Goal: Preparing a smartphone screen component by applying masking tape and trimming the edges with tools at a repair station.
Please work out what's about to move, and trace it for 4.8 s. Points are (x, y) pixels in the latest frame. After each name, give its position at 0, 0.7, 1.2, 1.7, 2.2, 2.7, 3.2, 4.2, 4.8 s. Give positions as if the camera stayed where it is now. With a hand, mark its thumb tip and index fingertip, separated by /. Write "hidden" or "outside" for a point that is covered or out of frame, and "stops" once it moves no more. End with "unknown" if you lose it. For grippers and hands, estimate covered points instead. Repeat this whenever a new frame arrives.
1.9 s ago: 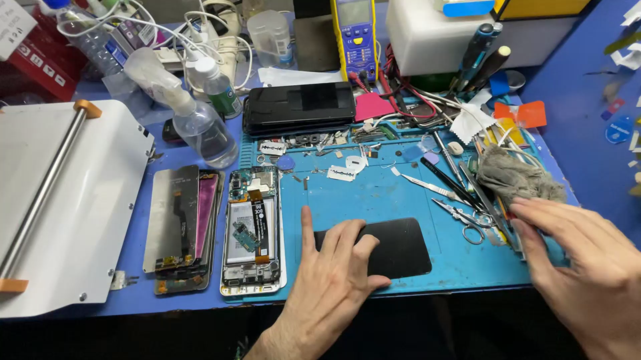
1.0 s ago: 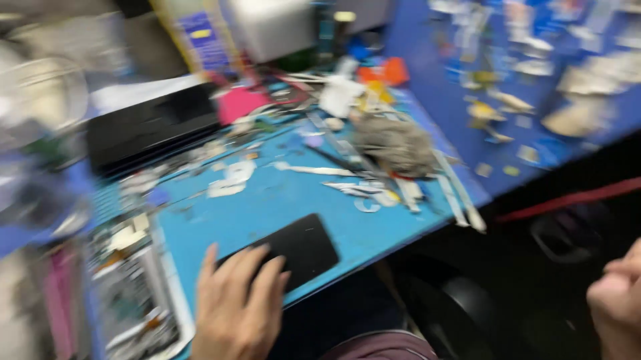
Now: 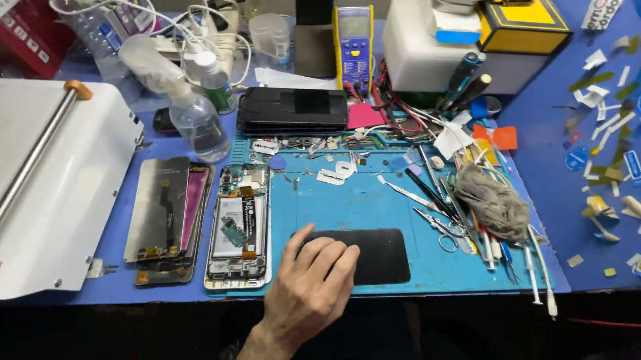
roll of masking tape: hidden (375, 251) (376, 222) (370, 228) (368, 230) (369, 229) (378, 226) (374, 221) (381, 223)
left hand: (351, 263)/(356, 248) (373, 294)/(358, 234) (362, 277)/(359, 263) (358, 263)/(350, 245) (357, 262)/(343, 239) (358, 265)/(340, 238) (361, 265)/(341, 248) (346, 250)/(337, 226) (340, 243)/(337, 226)

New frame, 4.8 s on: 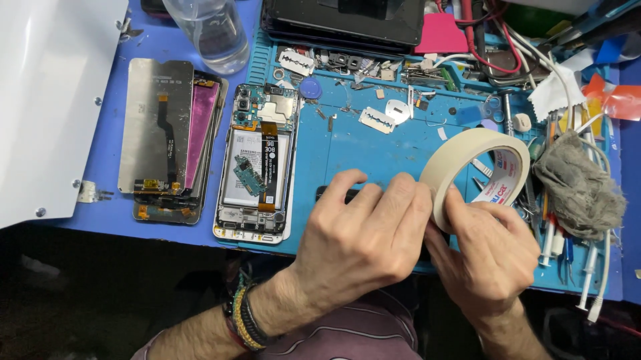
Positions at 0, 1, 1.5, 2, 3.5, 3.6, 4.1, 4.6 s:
roll of masking tape: (475, 180) (438, 234) (559, 256) (511, 224) (494, 228) (494, 228) (493, 227) (490, 223)
strip of masking tape: hidden (386, 241) (411, 249) (390, 215) (380, 217) (380, 217) (379, 215) (383, 219)
left hand: (415, 199)/(418, 176) (363, 235)/(357, 236) (304, 217)/(297, 219) (310, 194)/(302, 194) (309, 199)/(302, 199) (309, 199)/(302, 199) (309, 198)/(302, 199) (300, 199)/(303, 175)
right hand: (429, 210)/(448, 191) (415, 272)/(424, 234) (548, 279)/(523, 301) (504, 254)/(459, 223) (463, 252)/(436, 223) (462, 252)/(436, 222) (469, 248)/(435, 218) (465, 243)/(435, 212)

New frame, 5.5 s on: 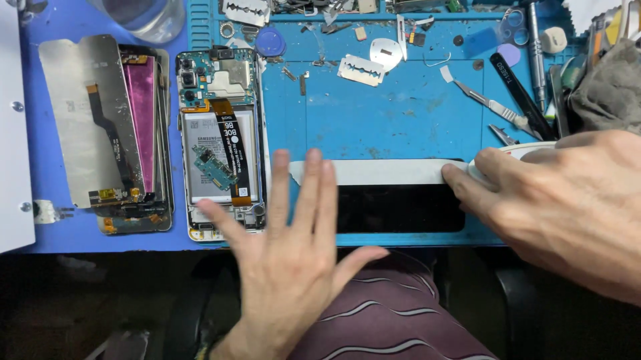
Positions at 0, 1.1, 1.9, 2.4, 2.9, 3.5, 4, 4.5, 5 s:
roll of masking tape: (521, 165) (546, 167) hidden hidden outside (582, 181) (619, 258) (597, 232) (564, 221)
strip of masking tape: (376, 172) (379, 170) (367, 185) (362, 183) (331, 164) (330, 165) (371, 193) stops
left hand: (404, 253)/(336, 161) (432, 213)/(445, 163) (419, 230)/(437, 175) (463, 239)/(433, 175) (467, 157)/(462, 150) (463, 160)/(461, 153) (470, 169)/(480, 142) (474, 257)/(458, 251) (401, 235)/(407, 232)
right hand: (501, 186)/(455, 152) (484, 187)/(498, 144) (469, 182)/(527, 177) (486, 175)/(529, 185) (498, 162)/(523, 173) (496, 176)/(504, 158) (516, 269)/(517, 231) (506, 247)/(502, 208) (498, 252)/(490, 215)

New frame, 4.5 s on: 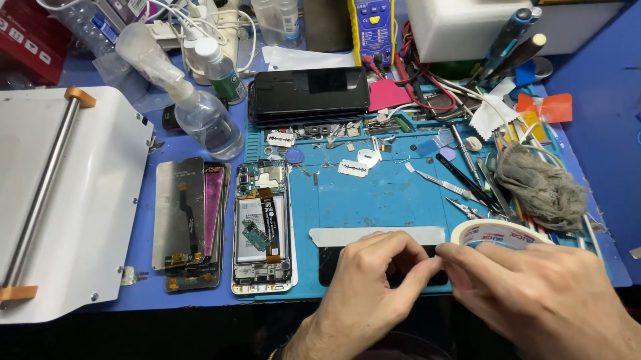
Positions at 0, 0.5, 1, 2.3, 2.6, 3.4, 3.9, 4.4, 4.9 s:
roll of masking tape: (501, 245) (481, 242) (448, 298) (549, 274) (536, 273) (531, 275) (537, 277) (527, 274) (529, 274)
strip of masking tape: hidden hidden (407, 302) (408, 287) (400, 285) stops
left hand: (433, 268)/(423, 266) (386, 257)/(391, 258) (390, 296)/(383, 301) (317, 276)/(309, 279) stops
right hand: (468, 276)/(452, 244) (457, 273)/(441, 246) (445, 311)/(424, 269) (540, 324)/(505, 297) (539, 319)/(488, 304) (523, 304)/(480, 285) (536, 305)/(489, 293) (514, 305)/(475, 285) (526, 307)/(478, 293)

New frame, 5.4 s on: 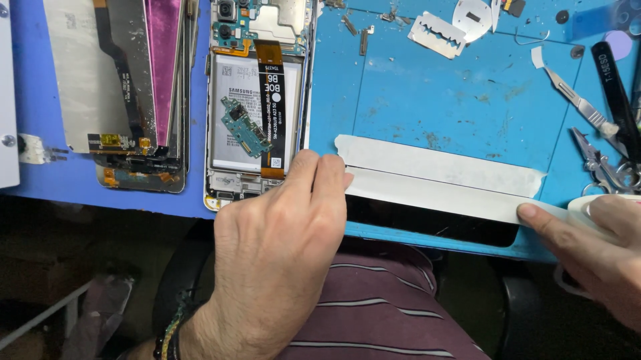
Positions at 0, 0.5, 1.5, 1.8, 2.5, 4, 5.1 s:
roll of masking tape: (608, 220) (608, 216) (632, 218) outside outside hidden outside
strip of masking tape: (438, 195) (438, 195) (475, 216) (481, 215) (492, 207) (474, 216) (441, 209)
left hand: (336, 175)/(323, 178) (336, 170)/(324, 190) (419, 266)/(372, 182) (455, 274)/(410, 176) (487, 285)/(460, 172) (571, 222)/(606, 206) (580, 211)/(590, 209)
right hand: (551, 241)/(512, 206) (554, 235)/(521, 200) (570, 231)/(540, 195) (577, 239)/(550, 204) (596, 252)/(563, 197) (617, 223)/outside (594, 237)/(600, 209)

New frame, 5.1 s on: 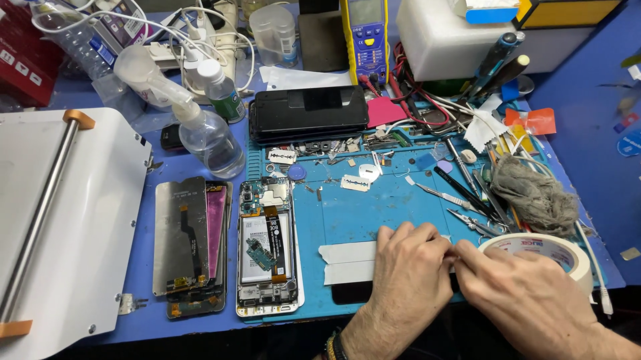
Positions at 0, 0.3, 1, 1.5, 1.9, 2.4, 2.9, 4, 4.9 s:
roll of masking tape: (535, 265) (541, 293) (505, 282) (463, 323) (496, 312) (546, 286) (517, 286) (519, 293) (509, 293)
strip of masking tape: hidden hidden hidden (409, 321) (390, 328) (413, 311) (399, 310) stops
left hand: (444, 258)/(447, 255) (448, 259)/(453, 258) (465, 297)/(460, 288) (396, 324)/(385, 340) (322, 332)/(312, 351) (314, 314)/(309, 329) (307, 327)/(308, 315) (306, 332)/(311, 318) (306, 334)/(313, 318)
right hand: (486, 277)/(474, 258) (484, 305)/(479, 291) (494, 299)/(461, 266) (448, 339)/(420, 300) (498, 355)/(461, 337) (557, 299)/(512, 306) (523, 324)/(473, 297) (513, 335)/(471, 304) (504, 329)/(459, 301)

